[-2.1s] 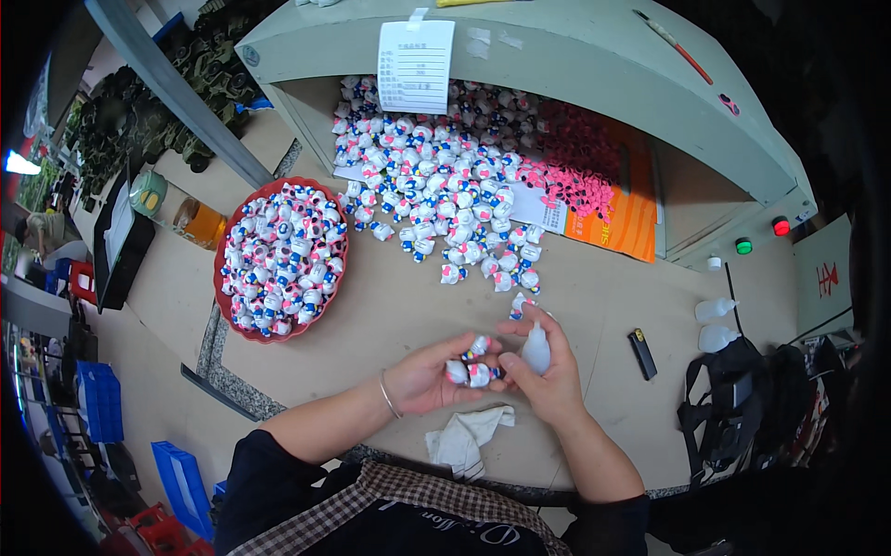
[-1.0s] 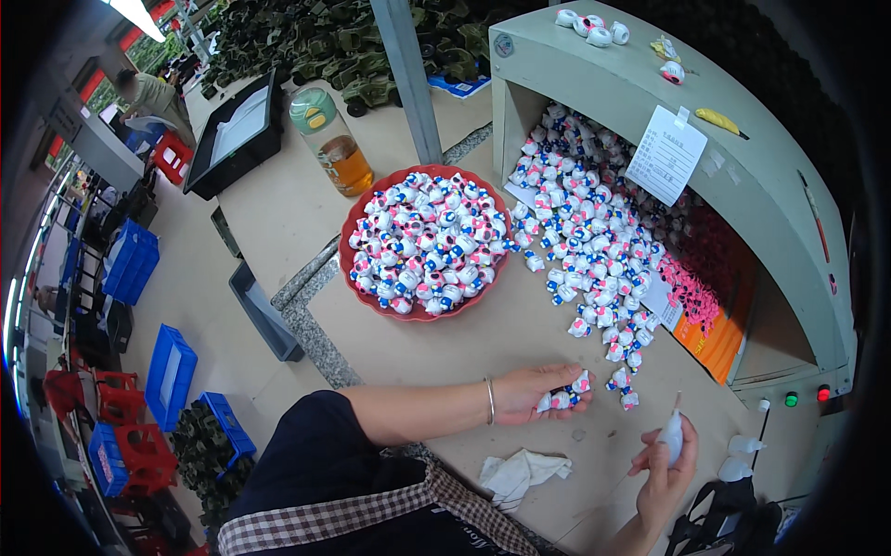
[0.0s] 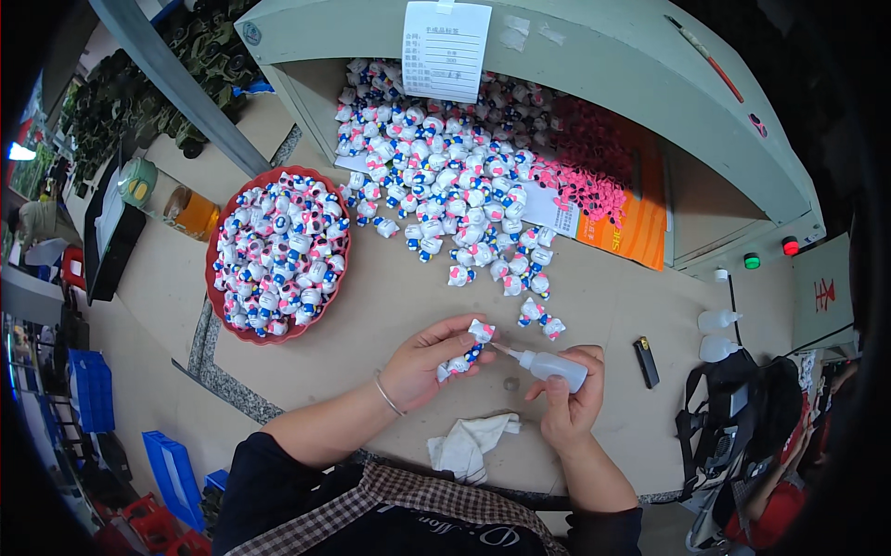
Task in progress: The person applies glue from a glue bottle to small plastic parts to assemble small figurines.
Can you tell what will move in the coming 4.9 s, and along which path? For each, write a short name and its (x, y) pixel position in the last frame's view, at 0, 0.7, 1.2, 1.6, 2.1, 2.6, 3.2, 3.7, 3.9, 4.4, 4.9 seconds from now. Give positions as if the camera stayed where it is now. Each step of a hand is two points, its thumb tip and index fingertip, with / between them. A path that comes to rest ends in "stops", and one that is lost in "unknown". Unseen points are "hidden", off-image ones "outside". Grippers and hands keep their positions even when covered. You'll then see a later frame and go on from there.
translucent glue bottle: (554, 368) (549, 365) (553, 365) (553, 367) (553, 366) (552, 366) (563, 367) (607, 256) (557, 223) (613, 300) (536, 362)
white and blue cat figurine: (479, 335) (476, 336) (477, 336) (475, 335) (480, 339) (484, 338) (485, 336) (478, 339) (475, 337) (480, 336) (492, 352)
tiny pink sunglasses: hidden hidden hidden hidden hidden hidden hidden hidden hidden (573, 285) (490, 359)
left hand: (465, 337)/(481, 321) (465, 336)/(482, 321) (464, 338)/(480, 322) (464, 335)/(478, 319) (466, 345)/(480, 321) (473, 351)/(483, 321) (476, 348)/(483, 318) (469, 343)/(481, 322) (465, 342)/(478, 321) (470, 352)/(478, 320) (481, 367)/(491, 336)
right hand: (552, 375)/(562, 356) (548, 371)/(555, 353) (550, 367)/(559, 353) (550, 370)/(560, 355) (552, 372)/(558, 354) (550, 372)/(556, 353) (559, 370)/(569, 354) (591, 258)/(592, 237) (568, 236)/(566, 209) (577, 297)/(582, 292) (497, 367)/(507, 360)

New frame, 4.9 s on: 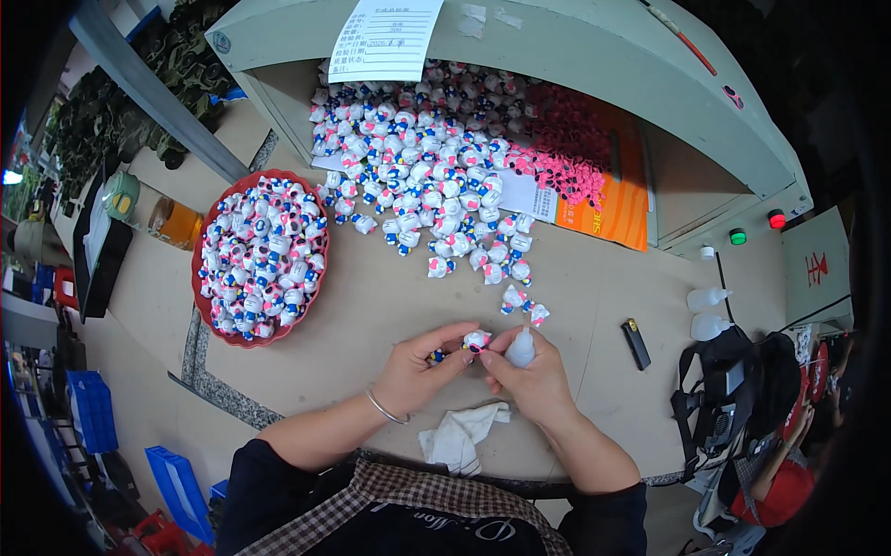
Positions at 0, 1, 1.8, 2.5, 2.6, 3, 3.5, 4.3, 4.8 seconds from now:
translucent glue bottle: (521, 349) (512, 354) (494, 279) (544, 305) (544, 305) (544, 301) (559, 292) (525, 321) (567, 343)
white and blue cat figurine: (476, 342) (459, 330) (357, 266) (341, 270) hidden hidden hidden hidden hidden
white and blue cat figurine: (514, 299) (514, 299) (469, 314) (481, 322) stops
white and blue cat figurine: hidden hidden hidden hidden hidden hidden (228, 262) (471, 345) (456, 337)
tiny pink sunglasses: (475, 349) (463, 337) (359, 269) hidden hidden hidden hidden hidden hidden
left hand: (466, 357)/(474, 326) (438, 331)/(452, 311) (436, 332)/(449, 321) (366, 283)/(365, 272) (344, 262)/(345, 251) (256, 231)/(260, 222) (249, 269)/(248, 236) (464, 350)/(478, 328) (446, 337)/(463, 320)
right hand: (482, 356)/(491, 349) (484, 351)/(490, 333) (488, 283)/(496, 248) (522, 305)/(524, 286) (521, 304)/(522, 285) (519, 299)/(522, 281) (544, 296)/(552, 270) (514, 332)/(521, 300) (571, 345)/(570, 328)

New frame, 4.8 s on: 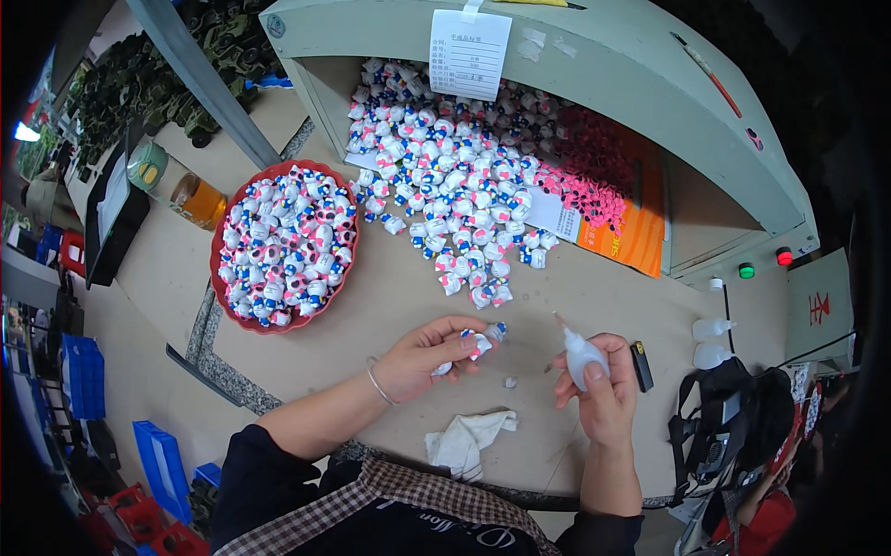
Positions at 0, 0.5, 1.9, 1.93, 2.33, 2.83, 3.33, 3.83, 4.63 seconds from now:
translucent glue bottle: (583, 359) (553, 365) (546, 363) (546, 363) (545, 365) (550, 365) (543, 366) (581, 345) (563, 186)
right hand: (587, 361)/(586, 344) (543, 374)/(558, 354) (541, 365)/(551, 350) (541, 365)/(550, 350) (540, 367)/(551, 353) (545, 368)/(556, 351) (537, 368)/(548, 354) (576, 351)/(588, 338) (570, 196)/(560, 174)

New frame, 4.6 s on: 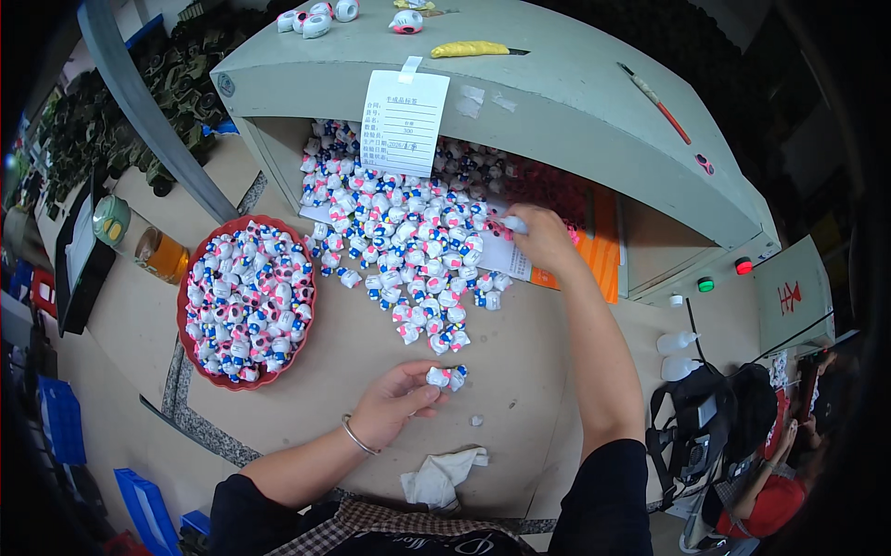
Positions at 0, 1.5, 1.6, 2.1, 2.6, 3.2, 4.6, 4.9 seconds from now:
translucent glue bottle: (514, 224) (514, 409) (515, 406) (516, 399) (510, 406) (497, 413) (514, 389) (525, 385)
white and blue cat figurine: hidden hidden hidden (430, 418) (421, 413) hidden (456, 392) (454, 389)
white and blue cat figurine: (439, 377) (462, 411) (460, 409) (462, 409) (458, 401) (457, 402) hidden hidden
left hand: (432, 390)/(436, 365) (453, 428)/(464, 399) (451, 423)/(462, 393) (454, 424)/(465, 392) (451, 417)/(458, 386) (446, 413)/(458, 386) (448, 401)/(460, 378) (443, 397)/(456, 370)
right hand: (521, 233)/(510, 212) (484, 404)/(486, 398) (482, 401)/(488, 394) (482, 396)/(487, 390) (472, 415)/(484, 400) (464, 414)/(469, 399) (501, 398)/(509, 358) (518, 393)/(522, 363)

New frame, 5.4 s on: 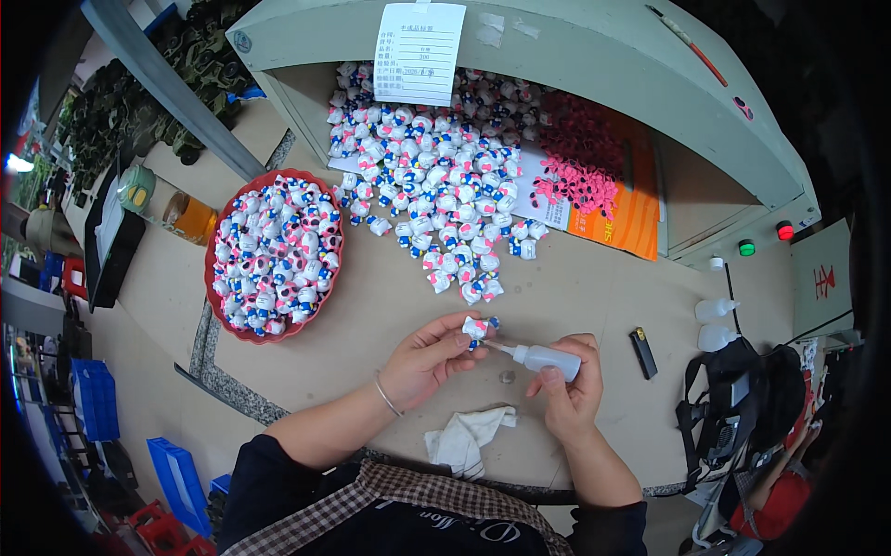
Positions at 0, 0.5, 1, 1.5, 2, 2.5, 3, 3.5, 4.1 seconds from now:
translucent glue bottle: (548, 361) (546, 360) (546, 360) (550, 358) (555, 364) (550, 361) (546, 359) (545, 363) (594, 329)
right hand: (545, 367)/(556, 346) (541, 365)/(552, 348) (542, 363)/(551, 348) (544, 362)/(555, 347) (551, 365)/(560, 352) (546, 363)/(555, 350) (543, 360)/(552, 347) (539, 364)/(550, 350) (583, 336)/(593, 324)

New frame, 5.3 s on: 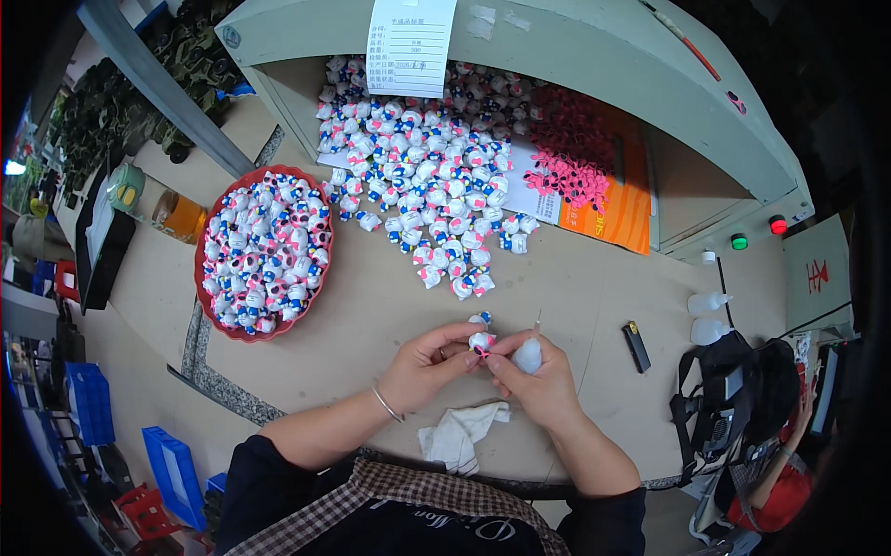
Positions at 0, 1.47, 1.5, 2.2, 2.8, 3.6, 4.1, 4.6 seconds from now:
translucent glue bottle: (528, 356) (561, 331) (558, 330) (547, 351) (537, 352) stops
white and blue cat figurine: (482, 320) (482, 320) (482, 320) (460, 329) stops
left hand: (469, 357)/(480, 325) (376, 302)/(381, 273) (404, 316)/(410, 288) (456, 335)/(469, 312) (451, 332)/(463, 303) (451, 334)/(463, 305) (456, 338)/(465, 307) (460, 343)/(468, 309)
right hand: (493, 360)/(498, 353) (548, 337)/(551, 308) (546, 336)/(547, 308) (541, 358)/(543, 338) (536, 358)/(540, 339) (534, 352)/(544, 338) stops

